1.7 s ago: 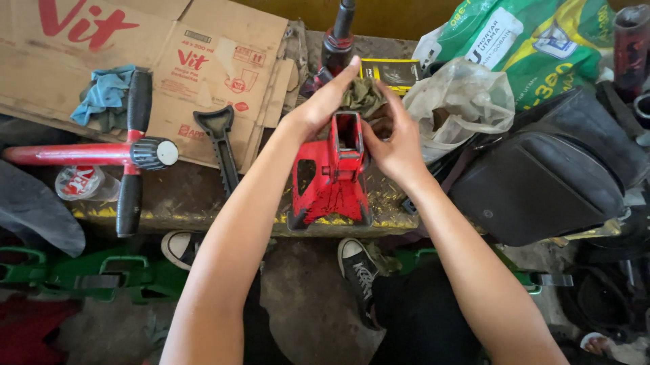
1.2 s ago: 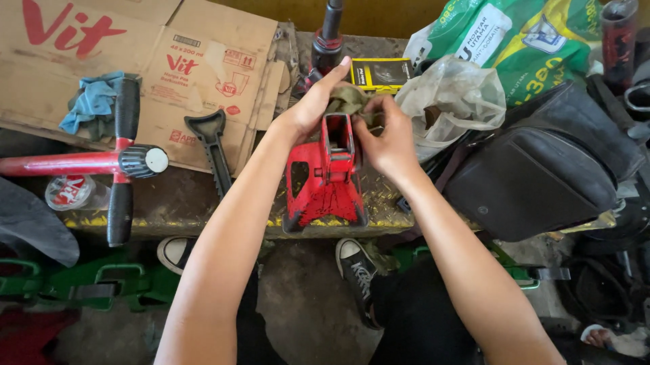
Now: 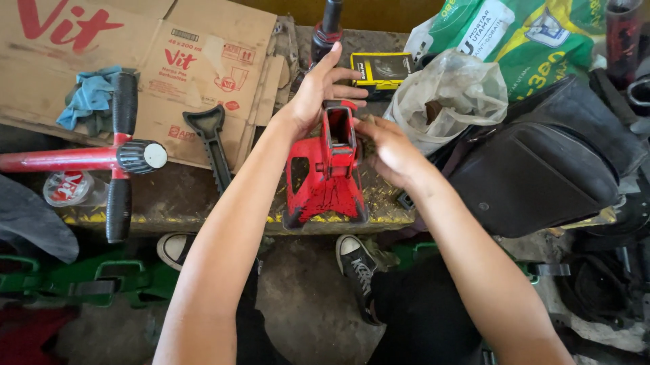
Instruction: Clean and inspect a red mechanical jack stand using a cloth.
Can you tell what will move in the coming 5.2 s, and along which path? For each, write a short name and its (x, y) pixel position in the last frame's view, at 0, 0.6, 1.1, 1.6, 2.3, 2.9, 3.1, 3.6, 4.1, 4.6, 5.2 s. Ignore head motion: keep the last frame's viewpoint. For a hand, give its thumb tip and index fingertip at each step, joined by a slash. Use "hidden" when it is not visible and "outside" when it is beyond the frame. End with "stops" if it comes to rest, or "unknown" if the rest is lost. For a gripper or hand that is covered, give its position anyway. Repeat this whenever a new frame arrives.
olive green cloth: (367, 145) (369, 178) (333, 106) (335, 106) hidden hidden hidden hidden hidden hidden hidden
left hand: (337, 47)/(360, 73) (347, 65)/(355, 94) (339, 61)/(369, 97) (339, 61)/(367, 104) (388, 103)/(363, 92) (387, 105)/(361, 94) (388, 110)/(359, 93) (382, 102)/(355, 89) (383, 103)/(357, 92) stops
right hand: (357, 124)/(347, 125) (366, 154)/(367, 172) (364, 92)/(336, 100) (364, 98)/(342, 106) (395, 96)/(338, 102) (370, 106)/(340, 99) (352, 127)/(348, 107) (357, 123)/(365, 122) (346, 142)/(341, 136) (346, 132)/(340, 129) (353, 131)/(350, 126)

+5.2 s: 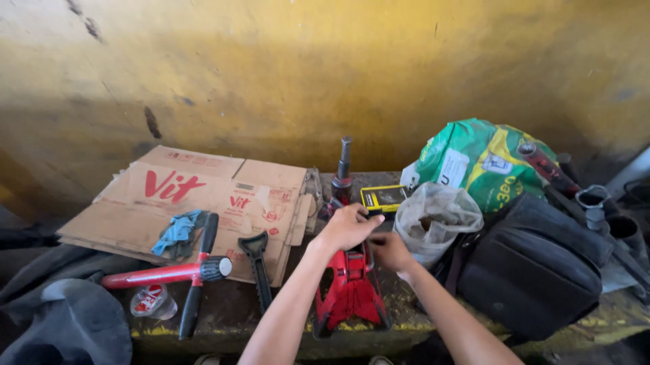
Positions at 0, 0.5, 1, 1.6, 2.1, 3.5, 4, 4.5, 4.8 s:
olive green cloth: hidden hidden (378, 274) (365, 294) (379, 240) (376, 232) stops
black jack stand ratchet bar with saddle: (259, 269) (259, 269) (259, 269) (259, 269) (259, 269) (271, 273) (303, 220) (300, 183) (292, 194)
left hand: (381, 219)/(365, 216) (381, 220)/(365, 216) (380, 220)/(364, 215) (380, 219)/(364, 214) (381, 218)/(366, 216) (285, 236)/(262, 233) (323, 204)/(304, 193) (336, 152)/(313, 165) (310, 148)/(306, 174)
right hand: (367, 245)/(365, 241) (373, 249)/(373, 244) (378, 277)/(378, 274) (363, 293)/(366, 291) (375, 240)/(377, 236) (364, 229)/(362, 223) stops

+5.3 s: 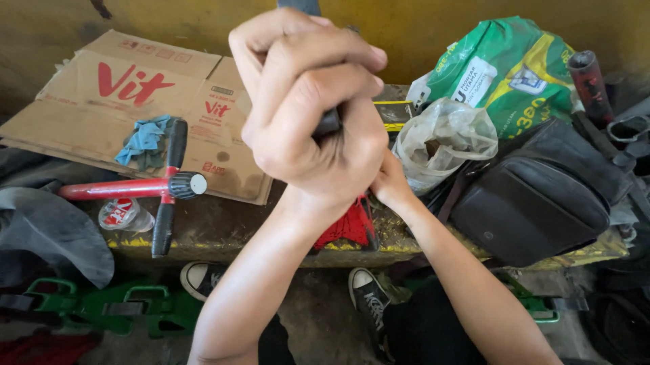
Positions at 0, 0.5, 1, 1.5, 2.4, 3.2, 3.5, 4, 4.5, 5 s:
black jack stand ratchet bar with saddle: (325, 117) (347, 61) (376, 105) (378, 128) (371, 152) (362, 155) (365, 153) (368, 148) (368, 152) (355, 152)
left hand: (359, 78)/(369, 79) (418, 101)/(419, 92) (384, 99)/(395, 94) (386, 120)/(393, 122) (372, 146)/(382, 144) (363, 157)/(376, 156) (365, 153)/(380, 147) (364, 166)/(379, 159) (341, 139)/(348, 109) (368, 179)/(327, 113)
right hand: (359, 163)/(358, 146) (347, 159)/(353, 138) (357, 160)/(359, 143) (355, 162)/(360, 137) (354, 160)/(358, 136) (352, 153)/(355, 147) (350, 154)/(355, 146) (353, 156)/(358, 139) (354, 150)/(358, 139) (354, 150)/(350, 149)

